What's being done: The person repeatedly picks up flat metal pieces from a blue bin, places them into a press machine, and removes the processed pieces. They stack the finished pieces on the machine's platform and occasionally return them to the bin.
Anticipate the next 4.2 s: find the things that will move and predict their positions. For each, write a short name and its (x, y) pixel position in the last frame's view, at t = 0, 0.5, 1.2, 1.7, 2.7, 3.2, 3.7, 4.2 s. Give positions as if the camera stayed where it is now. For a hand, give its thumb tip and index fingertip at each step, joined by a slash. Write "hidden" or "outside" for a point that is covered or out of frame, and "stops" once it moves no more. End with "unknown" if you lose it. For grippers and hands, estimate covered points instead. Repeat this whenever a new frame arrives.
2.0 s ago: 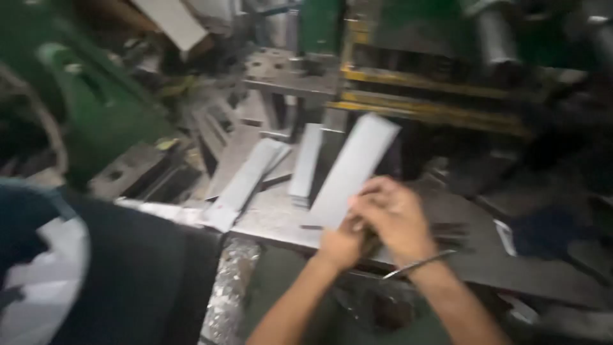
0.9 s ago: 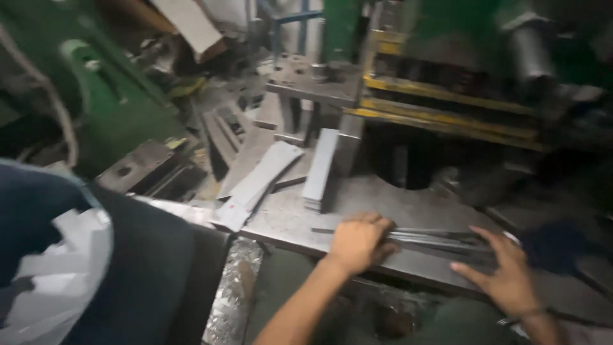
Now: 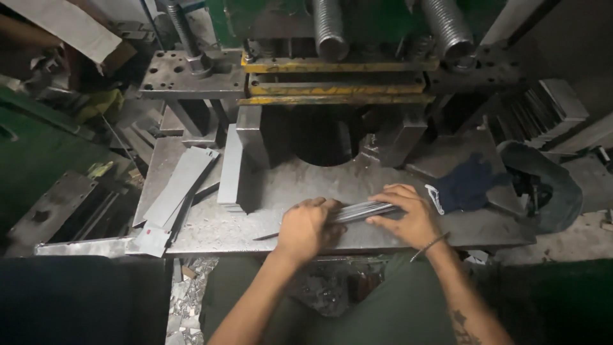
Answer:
bundle of grey metal strips: (345, 215) (342, 215) (369, 208) (363, 204) (372, 204) (368, 201) (357, 211) (358, 211)
left hand: (336, 231)/(339, 209) (308, 247)/(262, 207) (353, 238)/(326, 186) (344, 223)/(327, 174) (346, 217)/(348, 190) (320, 229)/(331, 191) (327, 226)/(327, 196) (329, 225)/(322, 194)
right hand: (368, 223)/(371, 201) (374, 224)/(374, 199) (379, 225)/(388, 174) (380, 218)/(394, 177) (387, 219)/(409, 174) (394, 213)/(394, 193) (384, 222)/(383, 201) (380, 227)/(388, 187)

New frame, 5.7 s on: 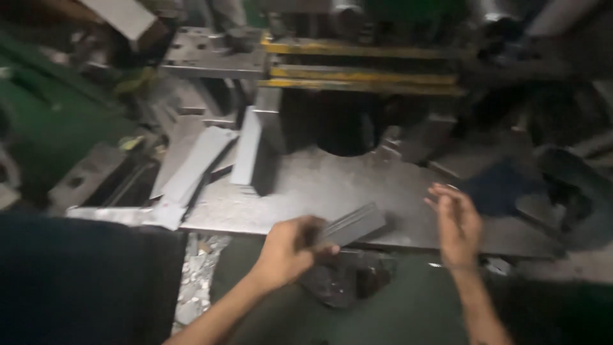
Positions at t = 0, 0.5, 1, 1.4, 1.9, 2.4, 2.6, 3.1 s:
bundle of grey metal strips: (345, 230) (207, 128) (228, 134) (235, 133) (242, 129) stops
left hand: (330, 253)/(324, 230) (204, 134)/(211, 141) (225, 133)/(227, 141) (231, 134)/(230, 143) (240, 131)/(246, 146) (248, 156)/(234, 146) (244, 157)/(243, 154) (247, 161)/(243, 153)
right hand: (443, 202)/(439, 191) (430, 194)/(426, 190) (426, 193)/(424, 191) (427, 195)/(426, 192) (425, 198)/(425, 195) (421, 202)/(421, 199) stops

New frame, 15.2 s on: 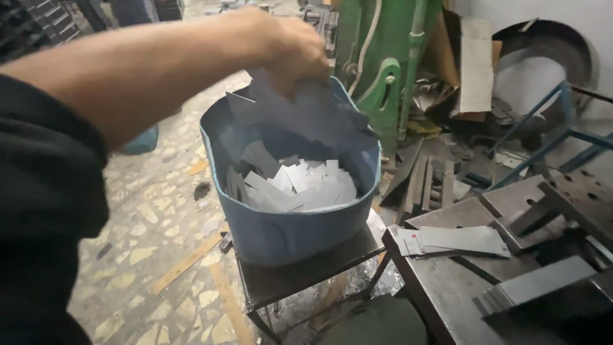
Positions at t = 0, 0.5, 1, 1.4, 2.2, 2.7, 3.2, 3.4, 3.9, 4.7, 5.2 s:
bundle of grey metal strips: (299, 113) (608, 269) outside outside outside outside outside outside outside outside outside
left hand: (285, 94)/(304, 84) (560, 239)/(591, 207) outside outside outside outside outside outside outside outside outside

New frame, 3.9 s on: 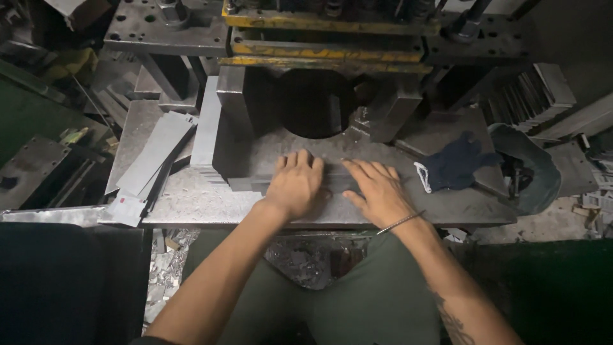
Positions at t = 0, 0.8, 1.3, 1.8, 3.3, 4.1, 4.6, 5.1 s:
bundle of grey metal strips: (324, 179) (321, 184) (313, 191) (317, 190) (335, 176) (337, 185) (340, 176) (332, 176)
left hand: (322, 184)/(314, 171) (315, 191)/(325, 176) (295, 218)/(296, 180) (307, 207)/(261, 159) (305, 194)/(292, 141) (308, 198)/(303, 180) (311, 194)/(303, 157) (275, 204)/(285, 162)
right hand: (346, 194)/(344, 163) (342, 202)/(354, 160) (340, 198)/(344, 182) (345, 201)/(351, 177) (349, 196)/(368, 150) (359, 196)/(357, 177) (357, 190)/(372, 148) (356, 189)/(367, 148)

